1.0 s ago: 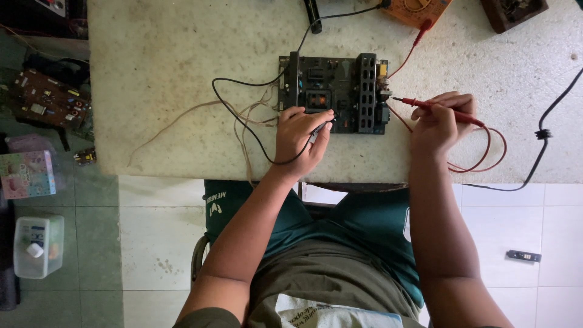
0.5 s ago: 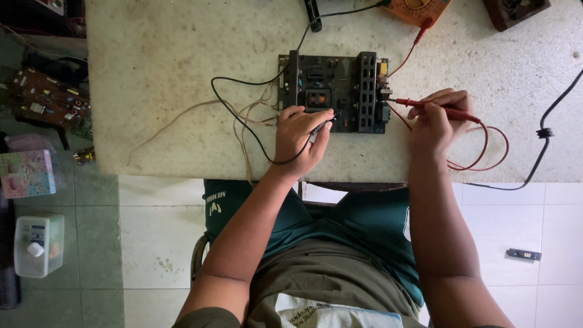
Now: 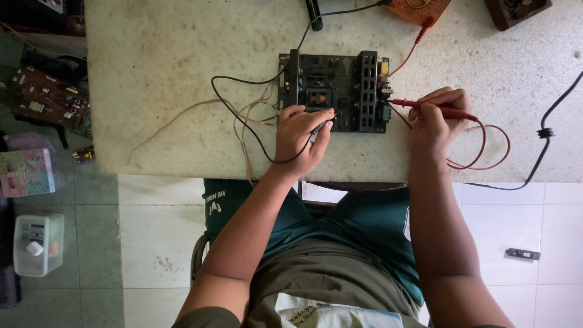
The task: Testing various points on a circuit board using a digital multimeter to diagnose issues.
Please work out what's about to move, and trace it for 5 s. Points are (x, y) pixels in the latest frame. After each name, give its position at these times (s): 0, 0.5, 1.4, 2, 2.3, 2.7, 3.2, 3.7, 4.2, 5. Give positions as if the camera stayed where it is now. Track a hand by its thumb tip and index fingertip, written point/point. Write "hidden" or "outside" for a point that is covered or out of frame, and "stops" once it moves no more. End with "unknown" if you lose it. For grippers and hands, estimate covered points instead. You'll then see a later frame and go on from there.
black multimeter probe: (321, 126) (320, 127) (320, 126) (321, 126) (320, 126) (321, 126) (320, 126) (333, 125) stops
right hand: (423, 103)/(435, 108) (423, 104)/(432, 108) (427, 90)/(436, 93) stops

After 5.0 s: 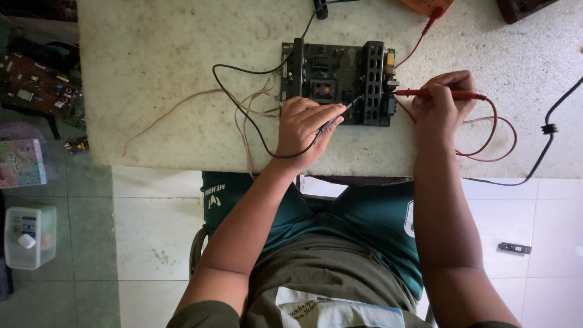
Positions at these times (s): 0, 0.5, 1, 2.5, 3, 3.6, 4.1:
black multimeter probe: (337, 116) (338, 116) (337, 116) (314, 118) (322, 121) stops
left hand: (341, 118)/(345, 108) (341, 118)/(345, 111) (342, 118)/(346, 109) (318, 115)/(318, 113) (331, 117)/(332, 114) stops
right hand: (431, 85)/(439, 87) (433, 84)/(441, 86) (433, 85)/(441, 88) (440, 98)/(449, 96) stops

